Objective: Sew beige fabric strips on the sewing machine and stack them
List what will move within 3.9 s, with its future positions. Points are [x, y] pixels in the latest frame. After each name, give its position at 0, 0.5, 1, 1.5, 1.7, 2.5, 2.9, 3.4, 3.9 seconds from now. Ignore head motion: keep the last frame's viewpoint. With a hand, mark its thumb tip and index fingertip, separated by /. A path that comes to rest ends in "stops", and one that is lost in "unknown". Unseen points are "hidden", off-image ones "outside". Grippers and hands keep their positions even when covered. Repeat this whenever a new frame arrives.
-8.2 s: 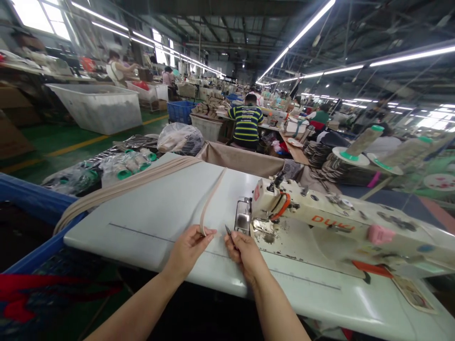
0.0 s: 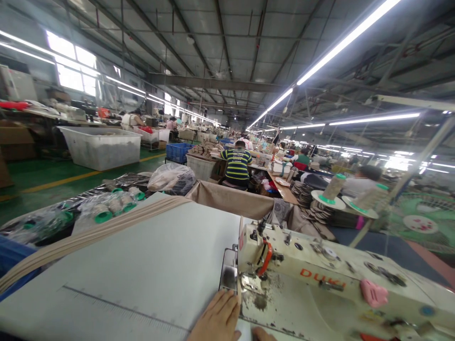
beige fabric strip: [240, 284] [239, 284] [238, 283] [240, 237] [240, 235] [239, 234] [237, 234] [226, 232] [213, 237]
left hand: [245, 332]/[240, 303] [244, 335]/[240, 302] [241, 334]/[242, 298] [236, 318]/[240, 293] [234, 312]/[240, 290] [232, 274]/[238, 270] [239, 266]/[245, 266] [232, 271]/[234, 274] [230, 284]/[231, 288]

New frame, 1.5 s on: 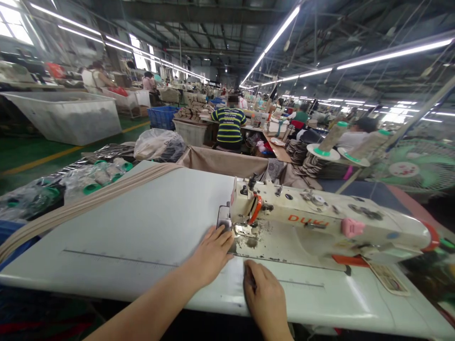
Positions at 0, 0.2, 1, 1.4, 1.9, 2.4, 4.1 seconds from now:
beige fabric strip: [234, 194] [234, 192] [233, 191] [231, 192] [220, 191] [208, 197] [179, 215]
left hand: [232, 254]/[235, 237] [231, 250]/[235, 235] [227, 224]/[233, 221] [234, 217]/[240, 217] [228, 222]/[230, 224] [226, 232]/[228, 234] [228, 263]/[236, 259]

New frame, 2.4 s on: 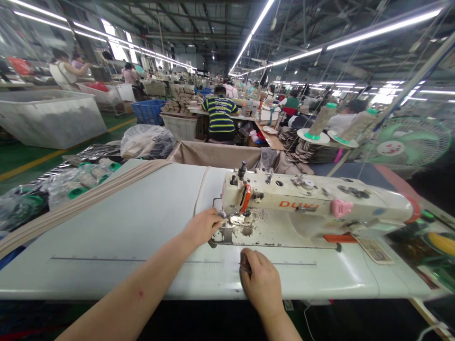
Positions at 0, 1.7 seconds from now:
beige fabric strip: [200, 190] [172, 211]
left hand: [221, 223]/[223, 225] [224, 253]/[233, 248]

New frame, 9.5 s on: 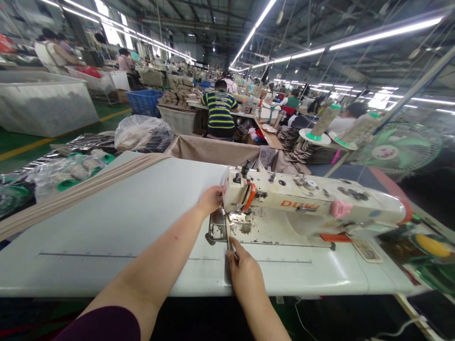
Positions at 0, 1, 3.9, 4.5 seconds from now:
metal thread snips: [235, 253] [211, 248] [231, 257] [234, 262]
beige fabric strip: [224, 176] [186, 190] [72, 197] hidden
left hand: [225, 199]/[228, 195] [196, 222]/[191, 222] [66, 231]/[72, 225] [226, 242]/[230, 227]
right hand: [232, 252]/[229, 238] [209, 239]/[203, 247] [232, 255]/[230, 235] [232, 258]/[231, 240]

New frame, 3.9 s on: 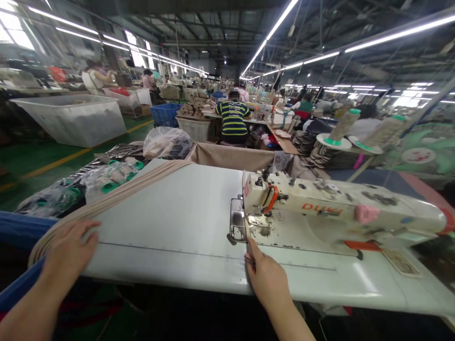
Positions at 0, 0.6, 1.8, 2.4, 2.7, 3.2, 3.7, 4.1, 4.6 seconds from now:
metal thread snips: [252, 260] [255, 264] [267, 262] [267, 262] stops
beige fabric strip: [247, 232] [249, 243] [247, 234] [246, 224] [242, 193] [243, 186] [242, 186] [231, 185] [225, 188]
left hand: [113, 226]/[116, 221] [246, 244]/[249, 230] [253, 255]/[248, 228] [251, 253]/[247, 229] [248, 243]/[248, 224] [246, 238]/[248, 222] [242, 214]/[247, 211] [244, 212]/[245, 210] [239, 218]/[240, 220]
right hand: [252, 257]/[250, 238] [252, 260]/[250, 242] [262, 255]/[259, 247] [262, 255]/[260, 247] [263, 256]/[260, 248] [264, 257]/[260, 249] [264, 258]/[260, 251] stops

